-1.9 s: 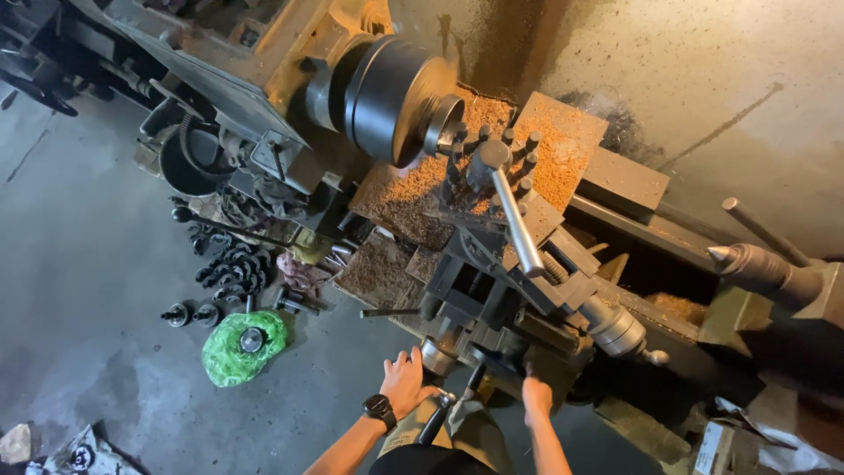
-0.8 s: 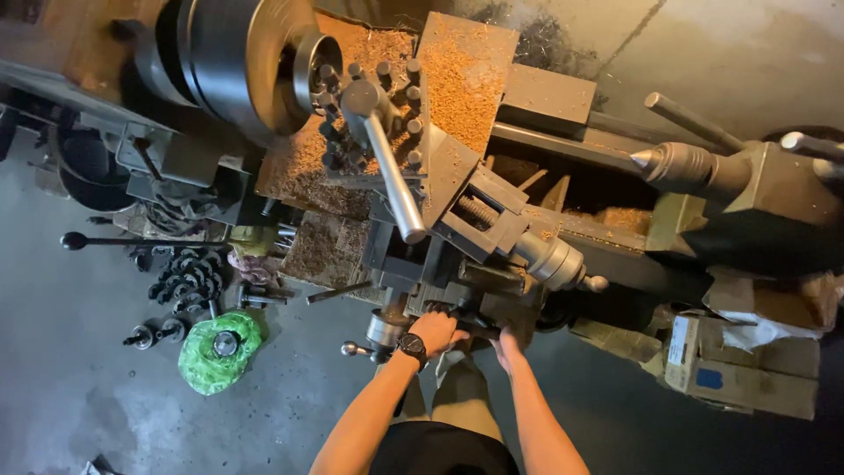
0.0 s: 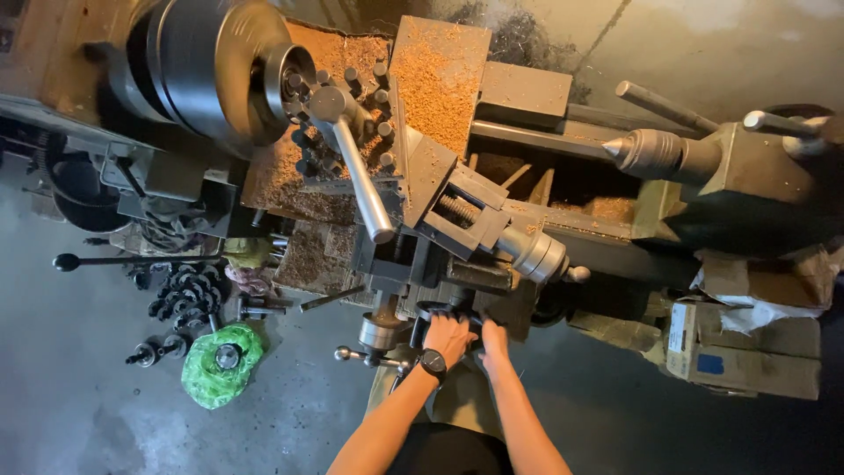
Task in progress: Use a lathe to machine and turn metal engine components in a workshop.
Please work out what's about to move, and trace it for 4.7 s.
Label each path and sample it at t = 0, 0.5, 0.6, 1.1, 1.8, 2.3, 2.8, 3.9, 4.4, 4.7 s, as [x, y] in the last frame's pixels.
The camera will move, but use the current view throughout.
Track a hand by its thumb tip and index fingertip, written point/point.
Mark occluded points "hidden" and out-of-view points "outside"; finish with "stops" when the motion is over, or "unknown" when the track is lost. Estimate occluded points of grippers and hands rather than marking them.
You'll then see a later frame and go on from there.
left hand: [475, 338]/[460, 320] [473, 338]/[458, 322] [466, 336]/[451, 322] [461, 337]/[442, 334] [478, 334]/[464, 321] [469, 342]/[457, 328] [455, 339]/[441, 335] [471, 334]/[459, 327] [448, 332]/[434, 323] [453, 332]/[438, 327]
right hand: [485, 315]/[486, 321] [491, 323]/[486, 319] [492, 323]/[486, 318] [499, 323]/[485, 321] [484, 314]/[479, 318] [492, 323]/[483, 322] [500, 325]/[489, 319] [483, 320]/[476, 324] [489, 318]/[480, 316] [493, 314]/[481, 311]

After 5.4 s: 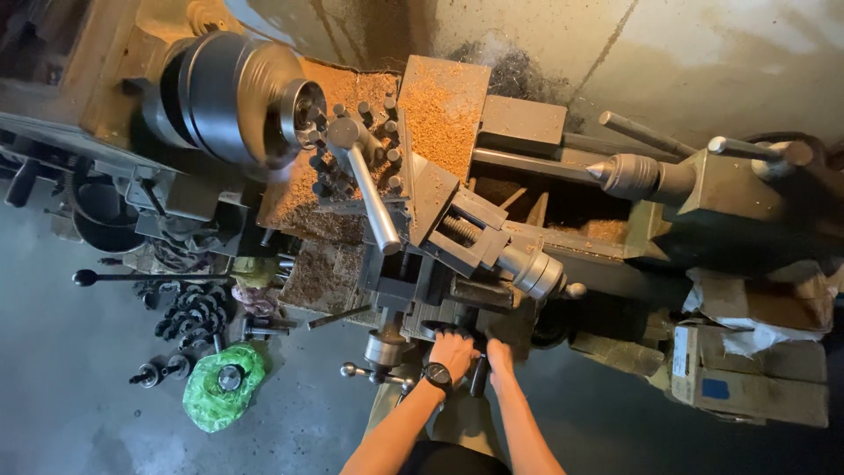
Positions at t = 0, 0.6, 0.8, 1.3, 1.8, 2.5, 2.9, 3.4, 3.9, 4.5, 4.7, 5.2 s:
black carriage handwheel: [460, 334] [463, 338] [462, 342] [463, 341] [463, 338] [464, 347] [463, 346] [459, 341] [459, 341] [467, 347] [471, 349] [462, 350]
chrome cross-slide crank with dial: [380, 367] [380, 367] [380, 367] [380, 367] [380, 367] [380, 367] [380, 367] [380, 367] [380, 367] [380, 367] [385, 372] [392, 383]
lathe carriage with tool post: [343, 133] [350, 137] [349, 138] [352, 133] [356, 133] [365, 144] [366, 142] [370, 143] [367, 142] [377, 152] [386, 157] [395, 169]
left hand: [478, 354]/[466, 348] [471, 356]/[458, 345] [459, 355]/[442, 344] [469, 357]/[451, 354] [479, 358]/[465, 352] [460, 358]/[448, 352] [463, 359]/[453, 354] [473, 359]/[465, 357] [476, 360]/[472, 355] [445, 376]/[444, 358] [379, 376]/[376, 362] [372, 383]/[364, 366]
right hand: [492, 339]/[483, 345] [497, 340]/[487, 342] [500, 341]/[489, 341] [505, 343]/[501, 340] [493, 343]/[488, 351] [496, 344]/[494, 341] [496, 344]/[499, 348] [495, 347]/[493, 346] [491, 344]/[485, 343] [504, 345]/[499, 346] [505, 347]/[496, 343] [467, 358]/[494, 355]

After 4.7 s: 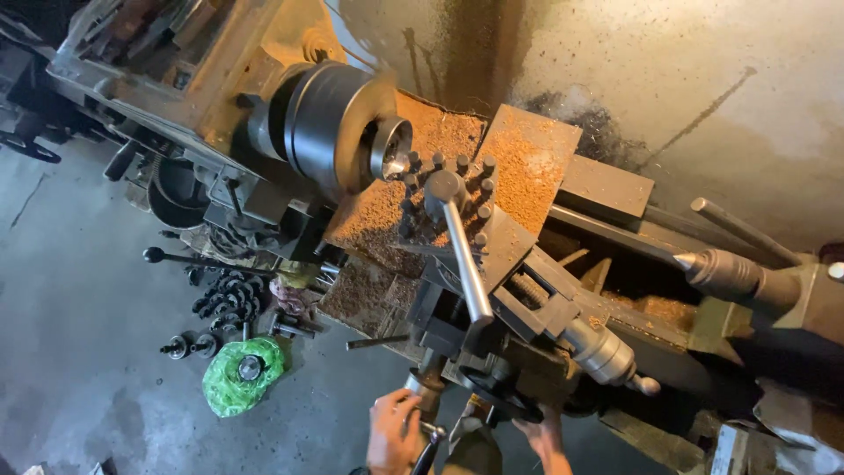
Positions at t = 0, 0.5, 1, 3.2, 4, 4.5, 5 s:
black carriage handwheel: [501, 395] [495, 395] [496, 396] [505, 423] [530, 425] hidden hidden
chrome cross-slide crank with dial: [418, 406] [419, 417] [418, 415] [423, 441] [448, 440] stops
lathe carriage with tool post: [443, 187] [443, 198] [438, 197] [432, 210] [487, 220] [482, 219] [476, 218]
long lever with black ball knob: [154, 255] [154, 255] [154, 255] [154, 255] [154, 255] [154, 255] [204, 210]
left hand: [420, 415]/[419, 401] [406, 418]/[398, 397] [403, 429]/[401, 407] [471, 448]/[472, 427] [522, 470]/[521, 460] [332, 337]/[328, 334] [208, 216]/[203, 198]
right hand: [538, 399]/[528, 393] [500, 406]/[528, 407] [483, 404]/[517, 408] outside [525, 452]/[512, 453] unknown

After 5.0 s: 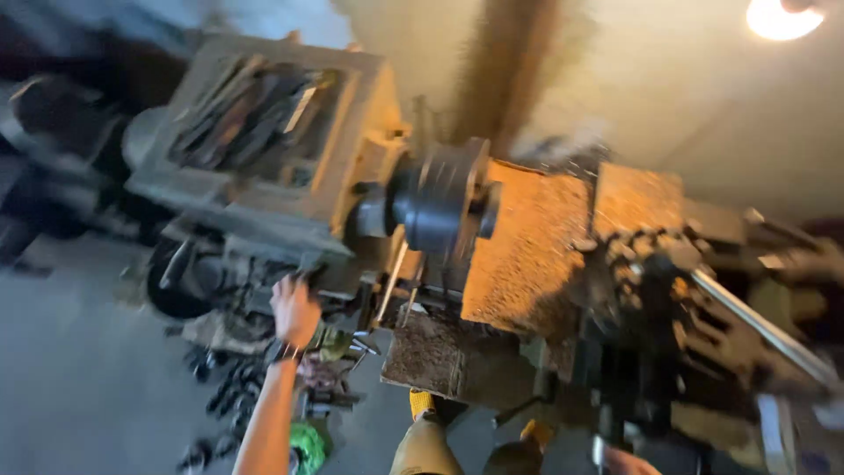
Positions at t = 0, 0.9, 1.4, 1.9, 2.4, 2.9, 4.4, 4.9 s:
long lever with black ball knob: [293, 288] [271, 325] [257, 348] [257, 348] [257, 348] hidden hidden hidden
left hand: [313, 293]/[308, 275] [495, 374]/[497, 354] [503, 286]/[506, 278] [470, 185]/[450, 156] [476, 190]/[452, 152] [465, 188]/[444, 150] [462, 184]/[447, 156] [462, 183]/[448, 159]
right hand: [605, 466]/[599, 459] [537, 387]/[531, 377] [556, 360]/[545, 351] [550, 350]/[539, 346] [574, 374]/[562, 360] [575, 264]/[587, 236] [562, 253]/[561, 252] [620, 253]/[639, 219]

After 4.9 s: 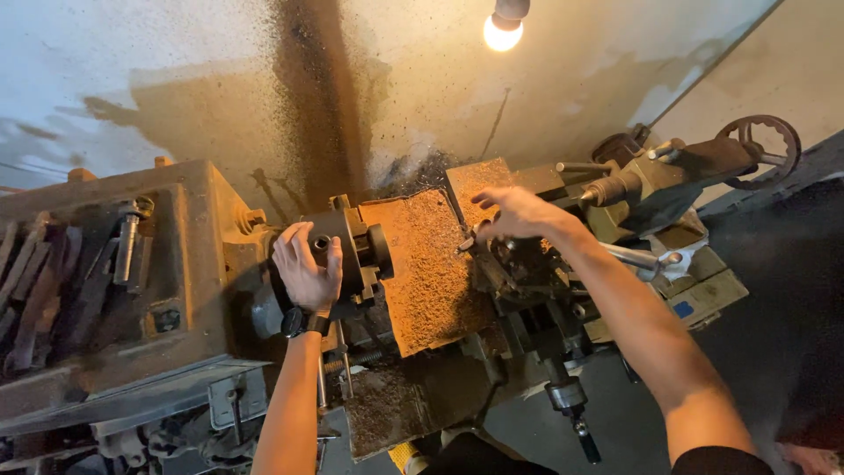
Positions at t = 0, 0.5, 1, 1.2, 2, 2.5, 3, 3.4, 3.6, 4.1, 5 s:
round lathe chuck: [327, 255] [328, 255] [329, 254] [328, 255] [326, 256] [323, 258] [323, 259] [324, 258] [325, 259] [325, 258] [337, 274]
left hand: [335, 238]/[309, 224] [334, 238]/[309, 224] [332, 236]/[310, 225] [332, 236]/[311, 225] [331, 237]/[310, 226] [330, 239]/[309, 228] [328, 239]/[309, 230] [328, 239]/[309, 230] [328, 240]/[310, 231] [330, 239]/[312, 229] [342, 254]/[318, 240]
right hand: [484, 227]/[482, 195] [468, 244]/[463, 236] [504, 226]/[493, 226] [501, 231]/[495, 231] [418, 220]/[418, 218] [445, 216]/[448, 213] [439, 248]/[435, 248] [456, 208]/[453, 209] [484, 190]/[483, 192] [446, 237]/[442, 237] [479, 102]/[485, 88]

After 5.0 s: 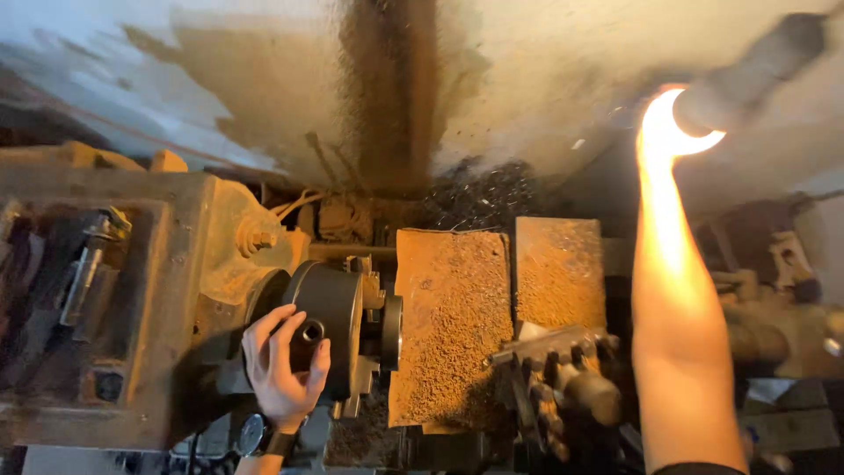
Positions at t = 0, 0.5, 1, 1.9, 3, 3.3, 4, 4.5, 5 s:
round lathe chuck: [324, 330] [321, 325] [320, 320] [302, 346] stops
T-handle chuck key: hidden hidden [320, 395] [320, 395] [320, 395] [311, 416] outside outside [303, 335]
left hand: [323, 339]/[298, 315] [328, 338]/[299, 309] [317, 333]/[302, 308] outside outside outside [345, 395]/[343, 396] outside [245, 299]/[230, 312]
right hand: [590, 137]/[609, 118] [556, 167]/[557, 144] outside outside unknown

